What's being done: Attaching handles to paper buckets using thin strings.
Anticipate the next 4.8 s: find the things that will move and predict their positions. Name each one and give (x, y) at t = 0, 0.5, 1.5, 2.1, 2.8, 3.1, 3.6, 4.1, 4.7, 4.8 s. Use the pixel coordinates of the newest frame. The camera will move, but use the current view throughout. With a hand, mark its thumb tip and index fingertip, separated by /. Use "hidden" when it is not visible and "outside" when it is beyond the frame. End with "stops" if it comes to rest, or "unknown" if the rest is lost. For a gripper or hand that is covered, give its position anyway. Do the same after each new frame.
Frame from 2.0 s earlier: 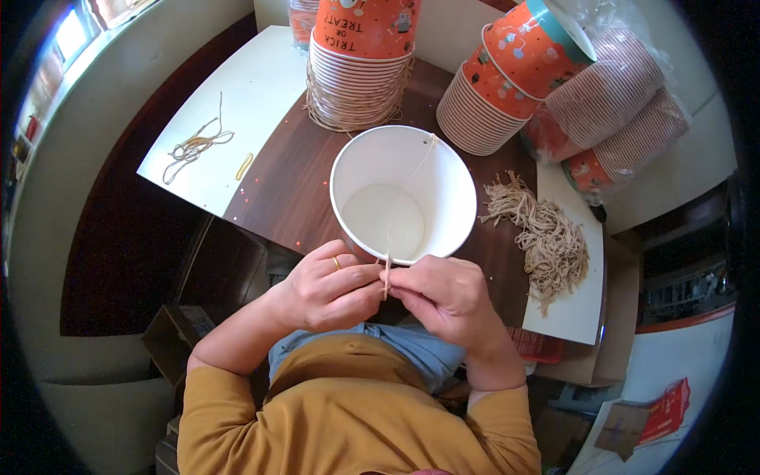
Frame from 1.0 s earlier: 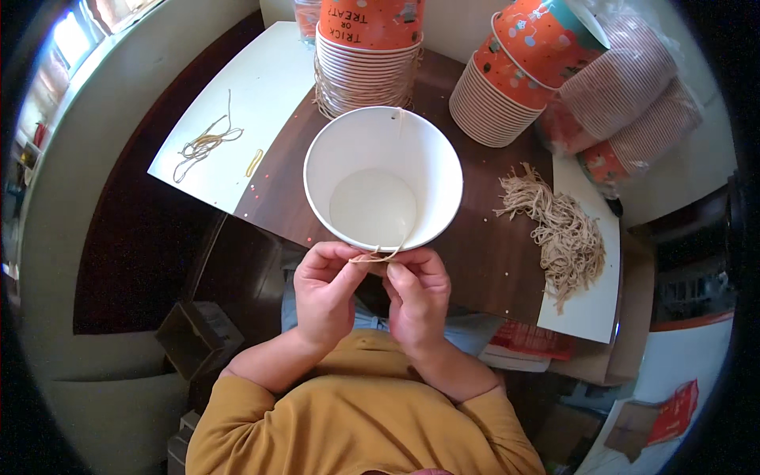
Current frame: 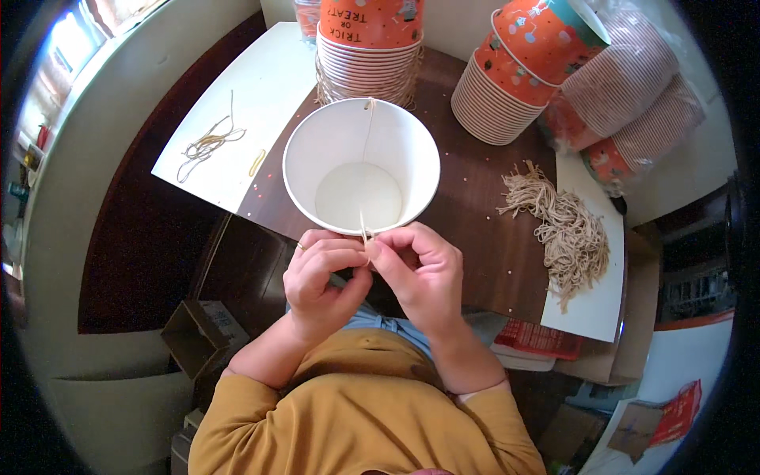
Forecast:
orange Halloween paper bucket: (361, 167) (356, 169) (351, 171) (349, 168) (339, 169) (345, 167) (336, 169) (338, 161) stops
thin beige string: (365, 233) (366, 233) (360, 233) (357, 234) (352, 232) (350, 235) (349, 237) (354, 234) (352, 209) (350, 210)
left hand: (362, 258)/(360, 257) (352, 256)/(353, 256) (345, 255)/(336, 249) (346, 254)/(341, 249) (341, 255)/(338, 248) (341, 263)/(337, 257) (329, 256)/(328, 256) (336, 264)/(332, 267) (339, 234)/(337, 236) (338, 233)/(336, 234)
right hand: (369, 248)/(374, 244) (383, 258)/(383, 256) (360, 258)/(350, 247) (358, 259)/(346, 242) (362, 254)/(347, 250) (364, 243)/(348, 240) (374, 238)/(351, 235) (376, 231)/(361, 236) (359, 248)/(368, 228) (355, 244)/(361, 225)

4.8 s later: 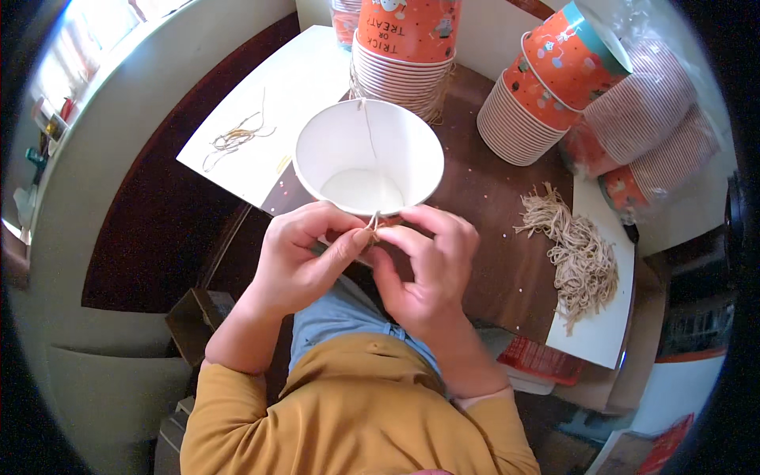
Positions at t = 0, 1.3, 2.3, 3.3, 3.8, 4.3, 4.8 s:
orange Halloween paper bucket: (369, 160) (394, 166) outside (423, 18) stops
orange Halloween paper bucket: (576, 56) (576, 56) (576, 56) (569, 51) (544, 91) (452, 196) (476, 189)
thin beige string: (376, 215) (303, 149) (399, 129) (437, 119) stops
left hand: (367, 234)/(364, 235) (274, 162)/(277, 166) (288, 9)/outside (408, 135)/(403, 99) (458, 223)/(444, 136) (426, 260)/(433, 254) (492, 224)/(501, 195)
right hand: (381, 247)/(391, 229) (387, 247)/(393, 210) (458, 52)/outside (598, 43)/(612, 39) (632, 165)/(628, 160) (565, 225)/(568, 226) (575, 180)/(570, 180)

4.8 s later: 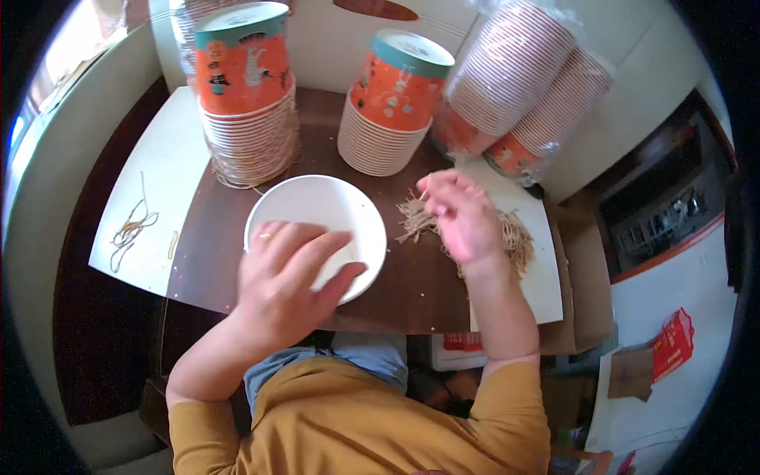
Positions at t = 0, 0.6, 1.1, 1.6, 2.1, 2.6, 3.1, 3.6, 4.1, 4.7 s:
orange Halloween paper bucket: (316, 240) (307, 251) (307, 251) (307, 251) (347, 243) (349, 249) (347, 247) (346, 248) (350, 245) (355, 246)
thin beige string: (422, 196) (317, 194) (334, 226) (352, 196) (315, 224) (310, 223) (311, 222) (312, 222) (306, 231) (315, 254)
left hand: (345, 264)/(338, 240) (286, 214)/(286, 201) (318, 241)/(314, 236) (310, 202)/(316, 196) (288, 226)/(298, 223) (290, 226)/(299, 215) (288, 228)/(297, 215) (290, 232)/(300, 216) (295, 239)/(302, 227) (293, 261)/(292, 258)
right hand: (432, 183)/(426, 184) (303, 216)/(297, 165) (343, 226)/(345, 219) (375, 226)/(377, 220) (325, 226)/(329, 232) (315, 223)/(320, 229) (317, 222)/(322, 228) (320, 223)/(324, 231) (313, 230)/(315, 237) (323, 258)/(321, 256)

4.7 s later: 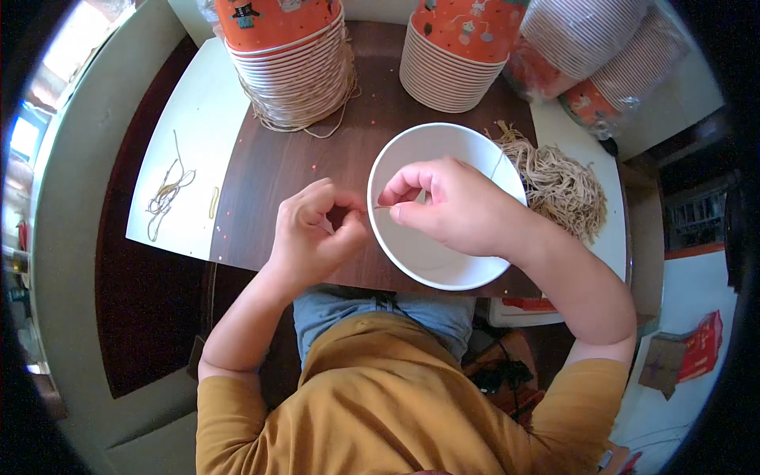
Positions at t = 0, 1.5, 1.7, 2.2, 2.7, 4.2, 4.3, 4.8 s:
orange Halloween paper bucket: (446, 207) (427, 167) (419, 171) (411, 187) (360, 161) (307, 165) (312, 165) (311, 180)
thin beige string: (382, 207) (393, 234) (390, 258) (378, 276) (356, 265) (335, 253) (338, 248) (332, 286)
left hand: (355, 215)/(354, 211) (382, 276)/(394, 245) (376, 277)/(388, 254) (367, 279)/(367, 274) (355, 259)/(349, 256) (315, 263)/(312, 258) (319, 258)/(318, 252) (318, 290)/(314, 289)
right hand: (393, 213)/(389, 208) (381, 294)/(386, 281) (405, 294)/(414, 267) (407, 281)/(399, 269) (379, 257)/(369, 235) (370, 216)/(356, 229) (366, 225)/(362, 222) (342, 267)/(339, 261)

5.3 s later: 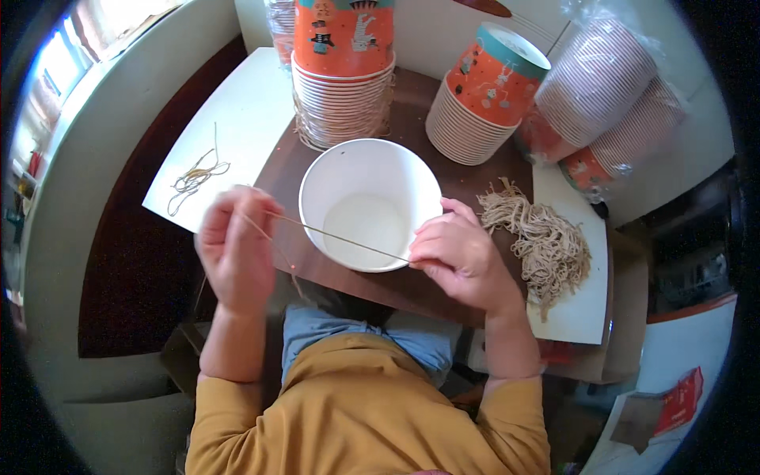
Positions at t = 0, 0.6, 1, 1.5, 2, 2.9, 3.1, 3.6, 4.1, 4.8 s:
orange Halloween paper bucket: (370, 205) (445, 197) (445, 197) (444, 193) (444, 197) (468, 234) (465, 234) (465, 234) (468, 233) (453, 238)
thin beige string: (327, 234) (420, 172) (434, 161) (408, 154) (428, 151) (434, 264) (430, 267) (428, 266) (428, 266) (386, 244)
left hand: (246, 203)/(258, 207) (391, 134)/(401, 134) (371, 120)/(375, 116) (376, 114)/(379, 112) (415, 153)/(411, 128) (395, 234)/(399, 218) (393, 234)/(397, 219) (391, 234)/(399, 219) (392, 232)/(400, 218) (366, 237)/(367, 241)
right hand: (417, 263)/(417, 257) (426, 195)/(394, 190) (480, 205)/(474, 228) (486, 197)/(495, 173) (437, 132)/(429, 124) (427, 224)/(418, 221) (425, 223)/(419, 215) (419, 222)/(418, 215) (419, 219)/(418, 213) (420, 251)/(405, 227)

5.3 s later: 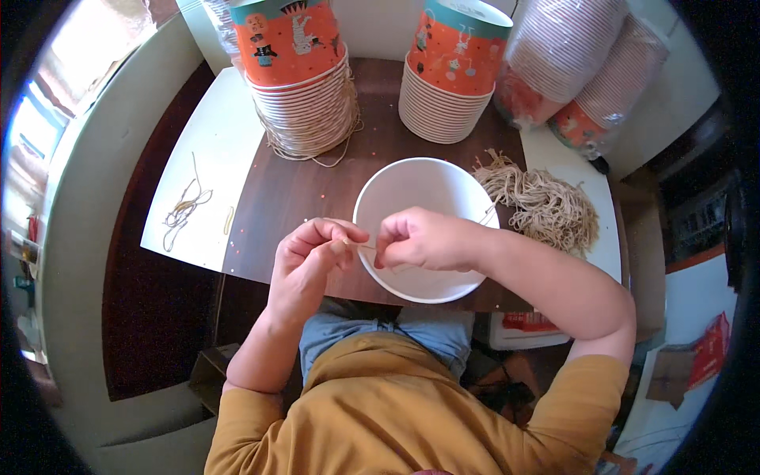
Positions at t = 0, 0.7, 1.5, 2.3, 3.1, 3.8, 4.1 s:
orange Halloween paper bucket: (425, 230) (425, 252) (415, 247) (306, 201) (304, 206) (293, 205) (291, 204)
thin beige string: (366, 247) (357, 258) (365, 280) (324, 263) (306, 259) (303, 247) (305, 265)
left hand: (341, 240)/(347, 243) (357, 262)/(369, 265) (356, 286)/(357, 277) (335, 272)/(332, 267) (315, 280)/(313, 273) (309, 279)/(307, 275) (308, 276)/(302, 278)
right hand: (383, 264)/(379, 260) (344, 235)/(342, 231) (375, 286)/(379, 282) (363, 275)/(364, 272) (340, 272)/(337, 262) (336, 267)/(322, 261) (332, 270)/(320, 263)

